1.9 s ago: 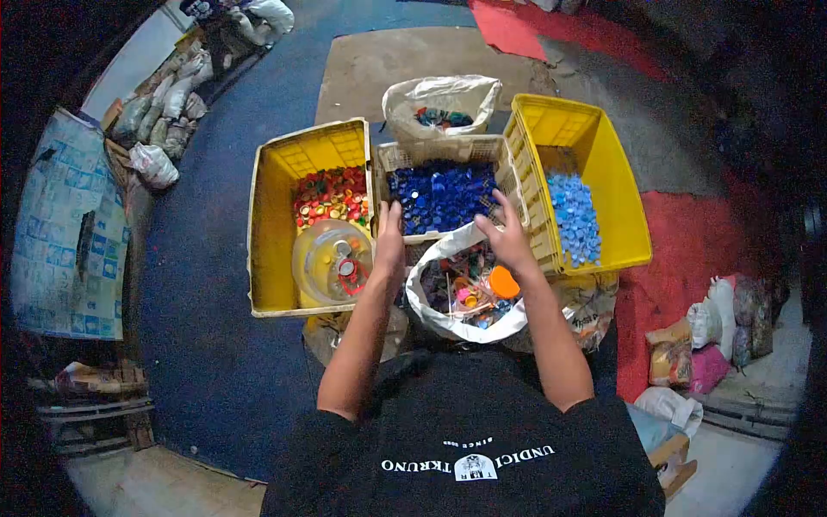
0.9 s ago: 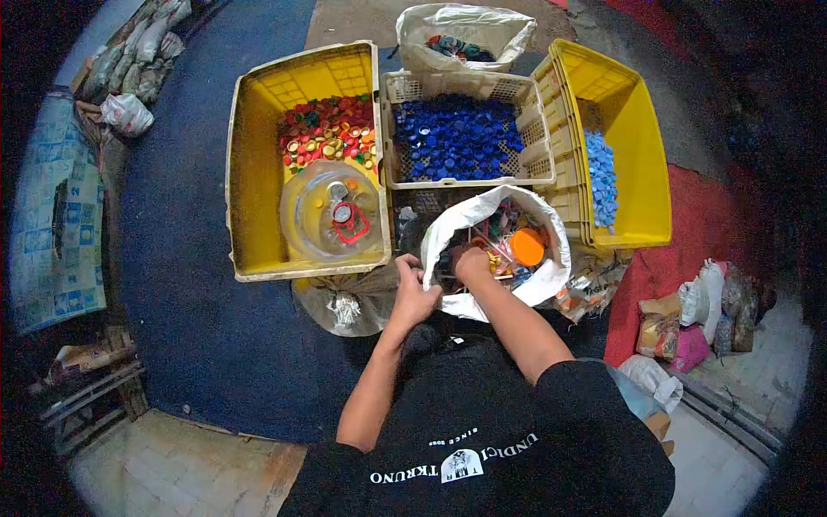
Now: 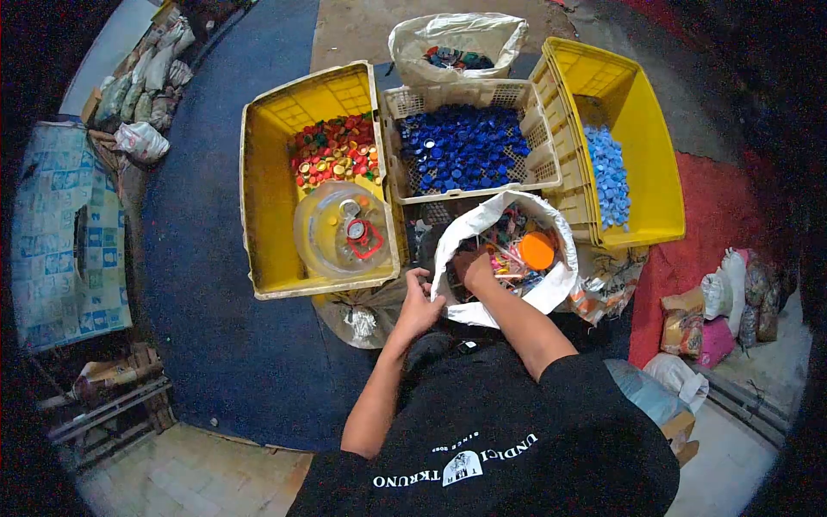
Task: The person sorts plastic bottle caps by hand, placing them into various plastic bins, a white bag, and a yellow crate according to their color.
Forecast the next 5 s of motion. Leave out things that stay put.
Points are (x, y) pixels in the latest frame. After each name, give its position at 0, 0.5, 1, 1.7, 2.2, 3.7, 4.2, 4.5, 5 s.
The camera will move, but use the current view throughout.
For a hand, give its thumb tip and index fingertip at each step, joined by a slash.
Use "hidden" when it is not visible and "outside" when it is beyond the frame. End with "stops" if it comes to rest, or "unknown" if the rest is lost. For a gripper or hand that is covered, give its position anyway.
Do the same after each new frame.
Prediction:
light blue bottle cap: hidden hidden (521, 269) (483, 302) (446, 306) (546, 302) hidden hidden hidden
left hand: (440, 297)/(424, 273) (480, 282)/(467, 252) (524, 285)/(522, 264) (482, 308)/(477, 302) (446, 311)/(441, 302) (550, 305)/(544, 294) (645, 225)/(628, 200) (566, 262)/(554, 240) (512, 331)/(521, 321)
right hand: (459, 265)/(461, 262) (506, 263)/(508, 256) (540, 259)/(538, 251) (489, 304)/(485, 297) (465, 282)/(452, 287) (558, 300)/(552, 298) (671, 244)/(659, 228) (623, 262)/(613, 247) (511, 247)/(512, 232)

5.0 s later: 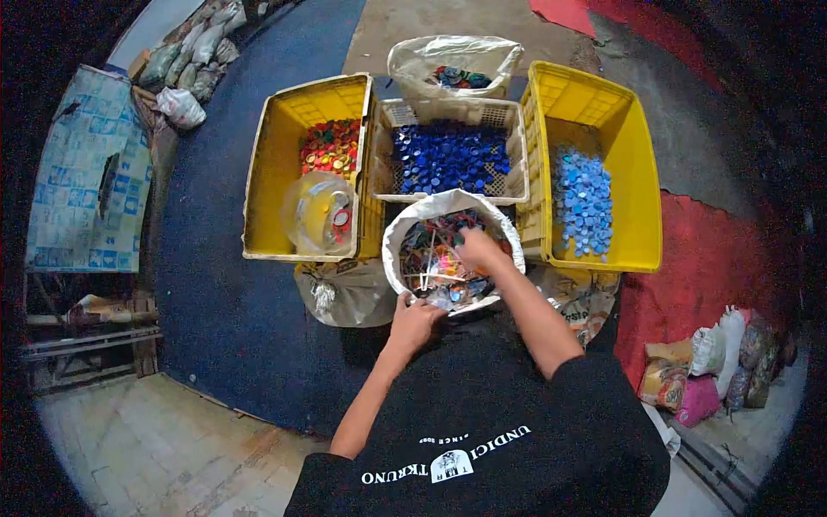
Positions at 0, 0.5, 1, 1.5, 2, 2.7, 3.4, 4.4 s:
left hand: (431, 317)/(444, 312) (423, 276)/(423, 266) (451, 285)/(456, 274) (432, 258)/(429, 252) (438, 258)/(432, 266) (432, 282)/(439, 266) (467, 265)/(471, 253) (425, 271)/(420, 261)
right hand: (457, 248)/(463, 236) (419, 287)/(425, 272) (436, 291)/(437, 290) (451, 246)/(472, 238) (433, 273)/(428, 270) (501, 245)/(506, 236) (487, 282)/(494, 279) (431, 261)/(432, 259)

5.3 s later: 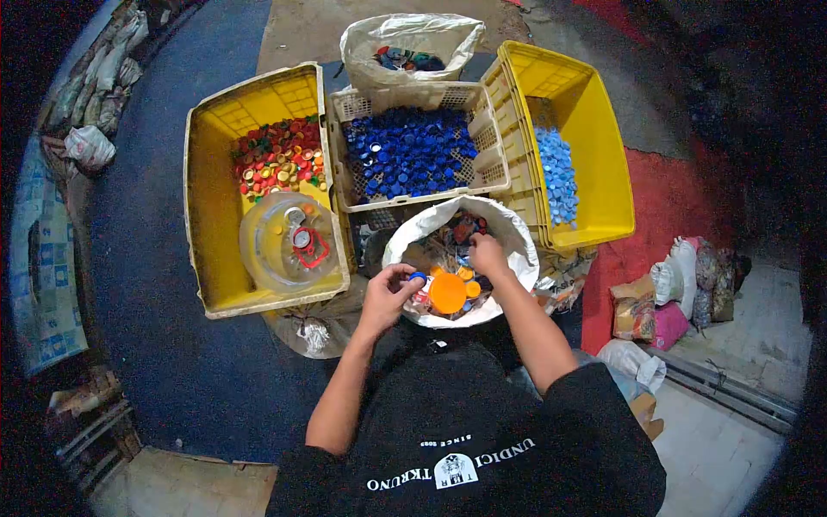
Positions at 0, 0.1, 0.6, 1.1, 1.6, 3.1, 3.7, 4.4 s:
dark blue bottle cap: (419, 278) (414, 279) (402, 305) (447, 280) (435, 282) (417, 328) (433, 259) hidden
dark blue bottle cap: hidden hidden (473, 244) (492, 281) (482, 286) (419, 322) (451, 244) hidden
left hand: (422, 282)/(415, 273) (419, 283)/(412, 273) (394, 284)/(407, 289) (473, 275)/(467, 271) (454, 268)/(443, 260) (400, 313)/(421, 304) (394, 226)/(430, 218) (430, 317)/(379, 288)
right hand: (470, 251)/(470, 239) (470, 246)/(472, 239) (471, 258)/(478, 236) (486, 296)/(498, 275) (481, 300)/(486, 274) (487, 271)/(486, 261) (465, 269)/(472, 225) (467, 292)/(463, 260)

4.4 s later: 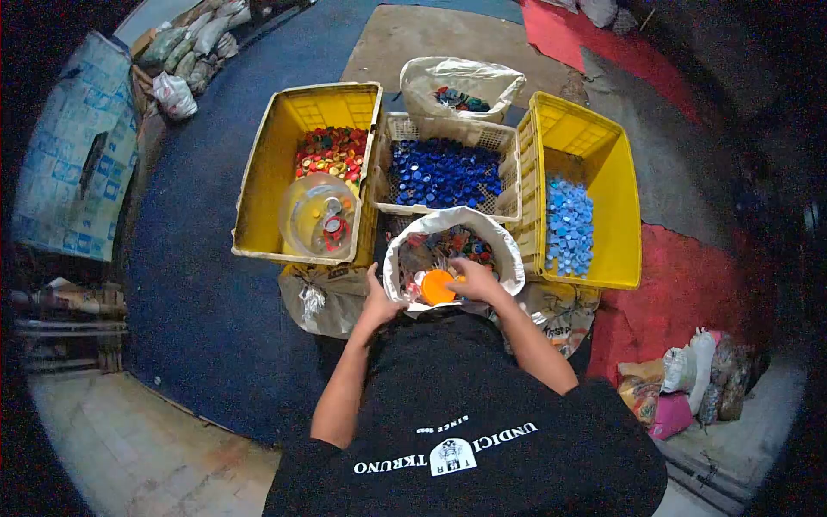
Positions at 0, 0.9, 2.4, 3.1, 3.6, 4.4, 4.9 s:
large orange lid: (438, 287) (494, 263) stops
blue bottle cap: hidden hidden hidden (453, 261) (472, 276) (460, 291) (451, 275)
left hand: (409, 298)/(373, 259) (412, 324)/(400, 294) (394, 295)/(389, 282) (405, 284)/(376, 262) (466, 274)/(464, 267) (468, 296)/(459, 285) (446, 280)/(440, 278)
right hand: (446, 285)/(452, 260) (441, 293)/(434, 278) (423, 283)/(417, 277) (446, 267)/(449, 256) (465, 283)/(468, 266) (468, 301)/(463, 281) (456, 287)/(456, 264)

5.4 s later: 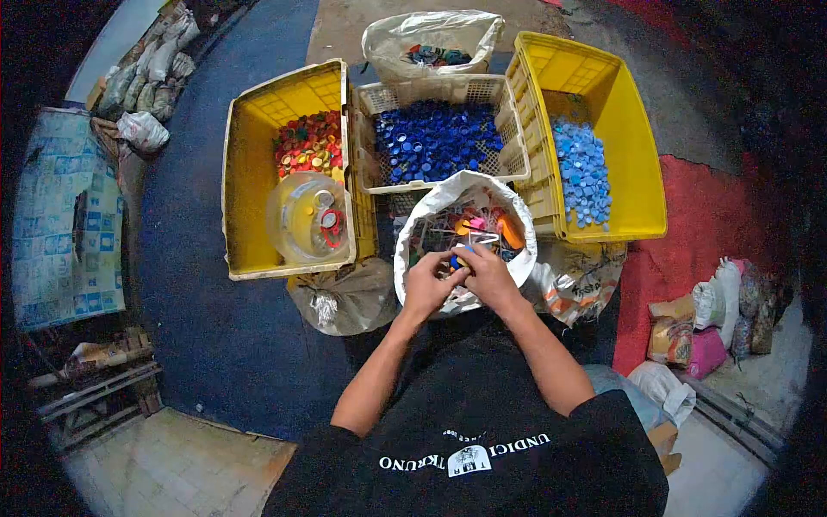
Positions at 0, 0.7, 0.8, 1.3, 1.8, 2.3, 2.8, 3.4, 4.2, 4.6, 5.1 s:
small bunch of blue caps: hidden hidden hidden (513, 257) (458, 284) (515, 276) (515, 287) (487, 279) (506, 302) hidden hidden
left hand: (465, 271)/(452, 256) (445, 260)/(442, 244) (439, 263)/(438, 255) (452, 260)/(447, 254) (461, 294)/(451, 271) (410, 246)/(408, 248) (406, 248)/(402, 248) (482, 284)/(473, 261) (503, 307)/(505, 289) (571, 220)/(560, 188) (464, 332)/(469, 315)
right hand: (467, 275)/(455, 250) (477, 262)/(473, 245) (483, 255)/(477, 240) (509, 259)/(510, 244) (457, 264)/(448, 272) (518, 256)/(508, 261) (517, 269)/(508, 271) (497, 265)/(484, 264) (517, 291)/(503, 286) (619, 260)/(610, 246) (482, 265)/(482, 251)

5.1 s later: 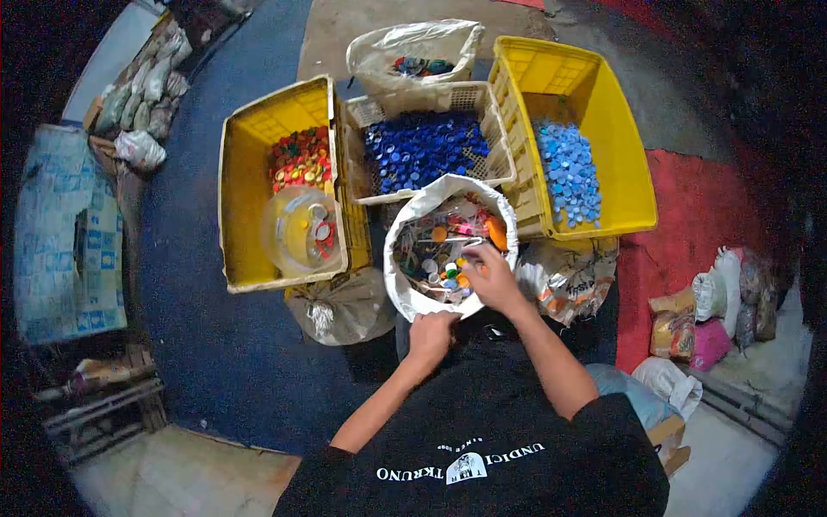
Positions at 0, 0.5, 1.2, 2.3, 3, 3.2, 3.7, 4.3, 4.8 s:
handful of blue and green caps: hidden hidden hidden hidden hidden hidden (476, 241) (461, 256) (476, 255)
left hand: (454, 334)/(459, 316) (463, 335)/(466, 320) (465, 283)/(467, 273) (470, 270)/(479, 254) (467, 270)/(467, 259) (468, 270)/(466, 257) (451, 248)/(451, 240) (457, 264)/(444, 247) (427, 255)/(432, 255)
right hand: (467, 266)/(467, 252) (425, 257)/(438, 243) (450, 320)/(448, 320) (474, 290)/(470, 287) (475, 219)/(475, 205) (470, 225)/(471, 208) (471, 252)/(474, 231) (458, 268)/(457, 239) (468, 268)/(472, 245)

